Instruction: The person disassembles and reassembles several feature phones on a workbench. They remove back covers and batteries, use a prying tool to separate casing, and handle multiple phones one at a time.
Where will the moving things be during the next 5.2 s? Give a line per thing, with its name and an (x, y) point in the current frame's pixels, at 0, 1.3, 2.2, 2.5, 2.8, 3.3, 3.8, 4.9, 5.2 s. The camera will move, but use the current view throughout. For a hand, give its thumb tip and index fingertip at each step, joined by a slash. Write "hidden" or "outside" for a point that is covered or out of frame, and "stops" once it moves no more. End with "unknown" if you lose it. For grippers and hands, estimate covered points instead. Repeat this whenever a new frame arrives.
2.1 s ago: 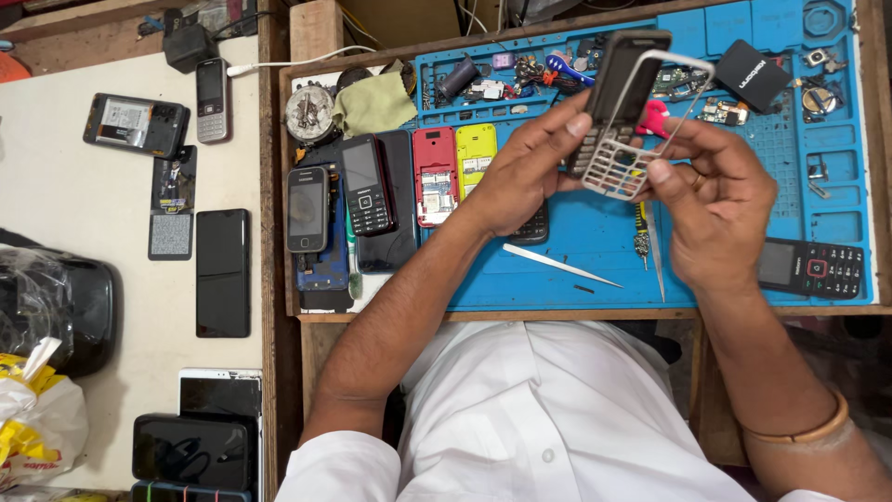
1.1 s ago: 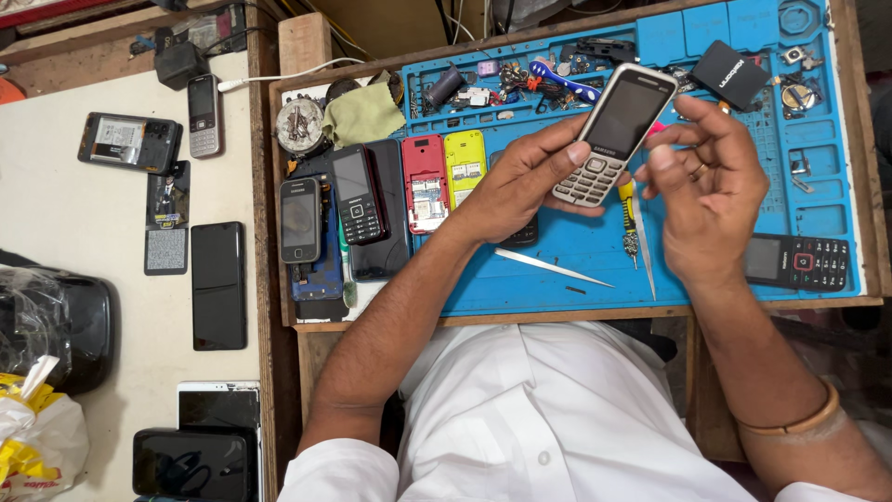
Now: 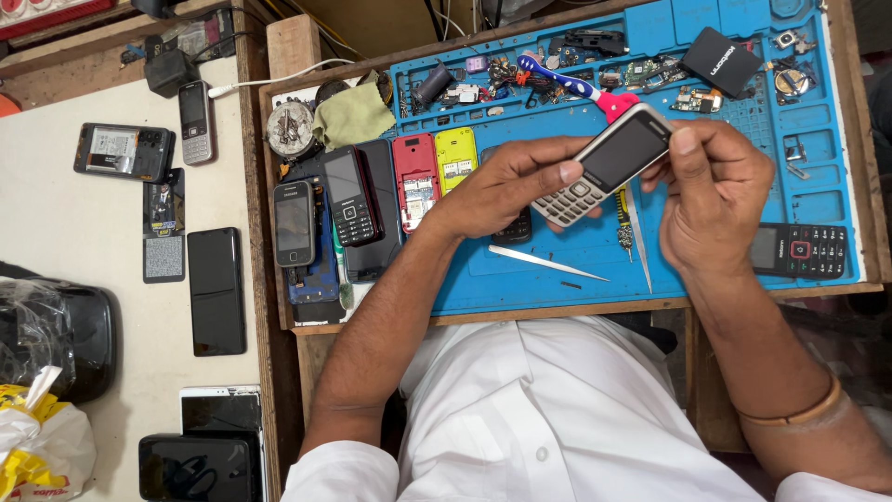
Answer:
silver Samsung feature phone: (606, 165) (567, 196) (589, 190) (580, 194) (582, 201) (581, 209) (578, 222) (599, 188) (592, 161)
silver phone front cover: (606, 165) (567, 196) (589, 190) (580, 194) (582, 201) (581, 209) (578, 222) (599, 188) (593, 157)
left hand: (572, 171)/(610, 144) (569, 166)/(572, 168) (571, 168)/(578, 176) (554, 139)/(570, 142) (566, 153)/(581, 147) (579, 171)/(586, 171) (581, 163)/(574, 182) (563, 160)/(573, 122) (542, 144)/(547, 117)
right hand: (683, 137)/(658, 144) (593, 186)/(588, 183) (630, 168)/(621, 175) (610, 171)/(603, 173) (618, 166)/(605, 167) (614, 169)/(607, 176) (616, 171)/(609, 182) (622, 163)/(580, 174) (667, 146)/(589, 150)

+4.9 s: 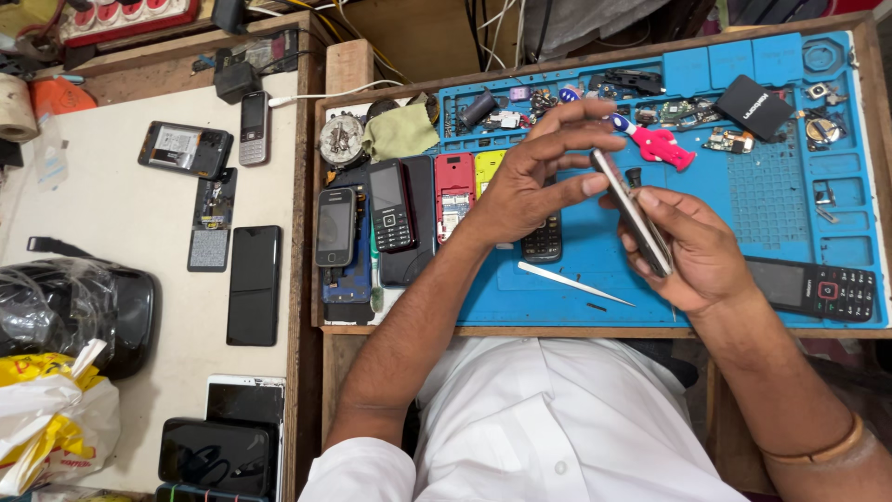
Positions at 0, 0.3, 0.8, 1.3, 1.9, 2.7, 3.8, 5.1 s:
silver Samsung feature phone: (630, 213) (625, 188) (623, 186) (633, 194) (633, 204) (610, 213) (620, 217) (594, 155)
silver phone front cover: (630, 213) (626, 184) (624, 180) hidden hidden hidden hidden (594, 155)
left hand: (599, 184)/(611, 150) (579, 169)/(586, 145) (571, 162)/(574, 141) (589, 166)/(583, 159) (607, 206)/(619, 183) (620, 202)/(628, 185) (617, 191)/(622, 173) (579, 128)/(581, 85)
right hand: (652, 192)/(611, 200) (698, 178)/(621, 179) (648, 211)/(646, 178) (668, 195)/(658, 185) (642, 198)/(650, 184) (658, 198)/(659, 191) (650, 197)/(653, 192) (617, 218)/(633, 202)

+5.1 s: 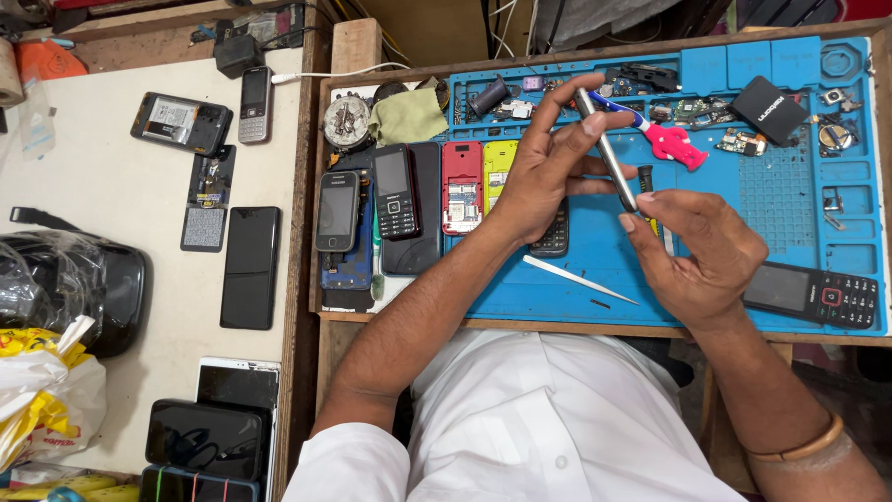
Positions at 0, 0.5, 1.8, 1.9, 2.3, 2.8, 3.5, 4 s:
silver Samsung feature phone: (606, 151) (599, 156) (629, 229) (633, 225) (642, 231) (633, 210) (642, 183) (648, 172)
silver phone front cover: (606, 151) (599, 156) (629, 229) (633, 225) (642, 231) (633, 210) (642, 183) (648, 172)
left hand: (593, 122)/(596, 78) (580, 123)/(613, 85) (651, 201)/(637, 209) (649, 194)/(631, 211) (657, 203)/(635, 207) (641, 171)/(621, 198) (628, 161)/(619, 194) (621, 158)/(633, 180)
right hand: (625, 217)/(643, 201) (603, 232)/(614, 228) (675, 180)/(665, 191) (685, 178)/(672, 192) (691, 181)/(671, 202) (706, 172)/(662, 186) (707, 169)/(662, 182) (692, 183)/(648, 195)

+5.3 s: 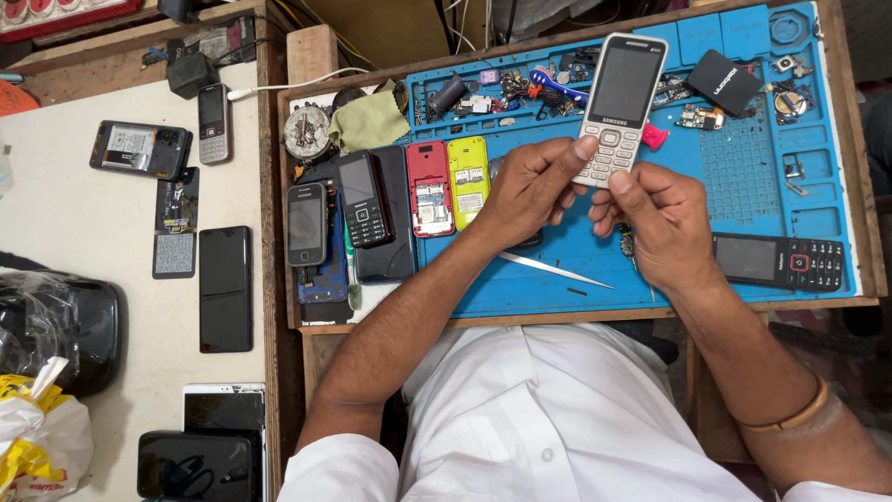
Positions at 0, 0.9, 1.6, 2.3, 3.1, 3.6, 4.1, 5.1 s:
silver Samsung feature phone: (617, 112) (633, 113) (628, 111) (608, 102) (579, 133) (583, 135) (552, 157) (579, 199)
silver phone front cover: (617, 112) (633, 113) (628, 111) (608, 102) (579, 133) (583, 135) (552, 157) (579, 199)
left hand: (582, 144)/(584, 189) (597, 176)/(601, 188) (587, 162)/(597, 188) (602, 182)/(601, 183) (509, 103)/(535, 132) (507, 106)/(535, 135) (498, 97)/(534, 121) (574, 148)/(577, 160)
right hand: (621, 178)/(598, 196) (611, 191)/(602, 176) (593, 199)/(591, 186) (623, 183)/(620, 164) (640, 176)/(621, 180) (647, 172)/(620, 167) (577, 220)/(564, 210) (641, 174)/(626, 156)

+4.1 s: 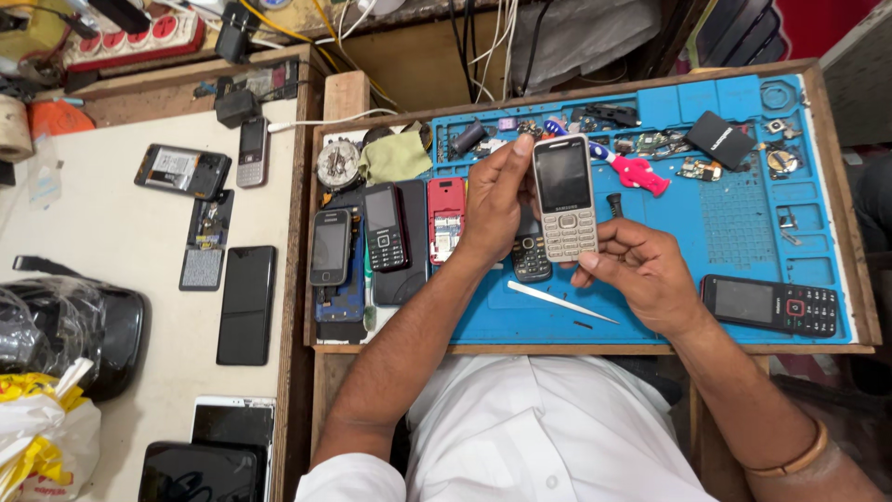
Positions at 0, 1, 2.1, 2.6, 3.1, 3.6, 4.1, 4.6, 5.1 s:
silver Samsung feature phone: (566, 198) (588, 236) (597, 264) (592, 269) (601, 262) (596, 272) (602, 267) (621, 241) (610, 230)
silver phone front cover: (566, 198) (590, 236) (600, 263) (595, 268) (604, 261) (600, 271) (606, 266) hidden hidden
left hand: (521, 142)/(551, 166) (587, 190)/(589, 201) (605, 207)/(584, 231) (610, 211)/(579, 234) (622, 234)/(591, 240) (603, 218)/(609, 240) (616, 241)/(617, 245) (616, 225)/(633, 185) (610, 220)/(612, 197)
right hand: (587, 256)/(575, 246) (646, 218)/(633, 201) (641, 221)/(634, 230) (631, 221)/(625, 232) (657, 214)/(648, 228) (646, 221)/(636, 234) (662, 226)/(641, 232) (684, 196)/(643, 184) (657, 201)/(644, 211)

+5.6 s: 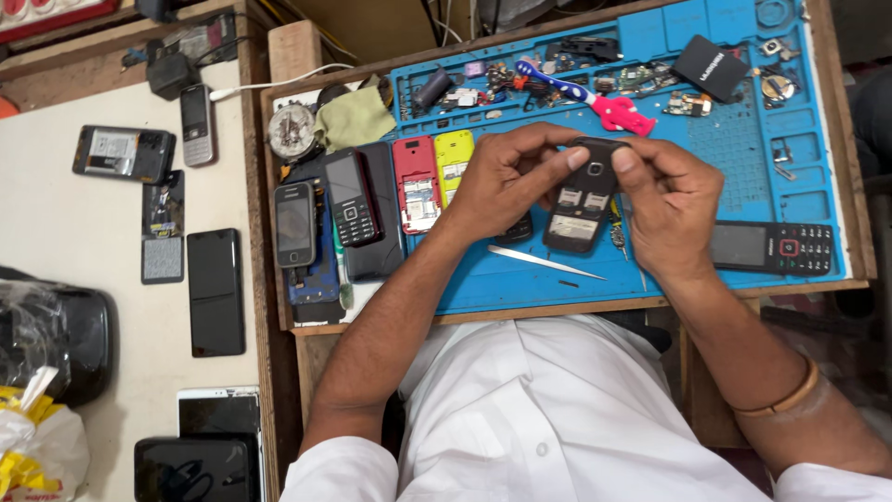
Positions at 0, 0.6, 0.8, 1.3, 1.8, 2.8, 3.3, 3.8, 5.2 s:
silver Samsung feature phone: (585, 195) (589, 172) (651, 164) (700, 176) (690, 174) stops
black Nokia feature phone: (513, 220) (513, 220) (513, 220) (513, 220) (510, 194) (517, 149) (516, 146) (527, 156) (565, 143)
left hand: (578, 160)/(589, 142) (564, 139)/(571, 116) (538, 120)/(543, 95) (516, 124)/(509, 102) (497, 123)/(485, 113) (501, 109)/(510, 98) (518, 112)/(519, 100) (547, 132)/(527, 100) (504, 112)/(528, 88)
right hand: (621, 154)/(614, 150) (611, 164)/(602, 145) (674, 148)/(681, 111) (718, 160)/(740, 145) (493, 247)/(507, 198) (555, 190)/(538, 183) (542, 198)/(536, 180) (545, 211)/(562, 169) (598, 173)/(568, 142)

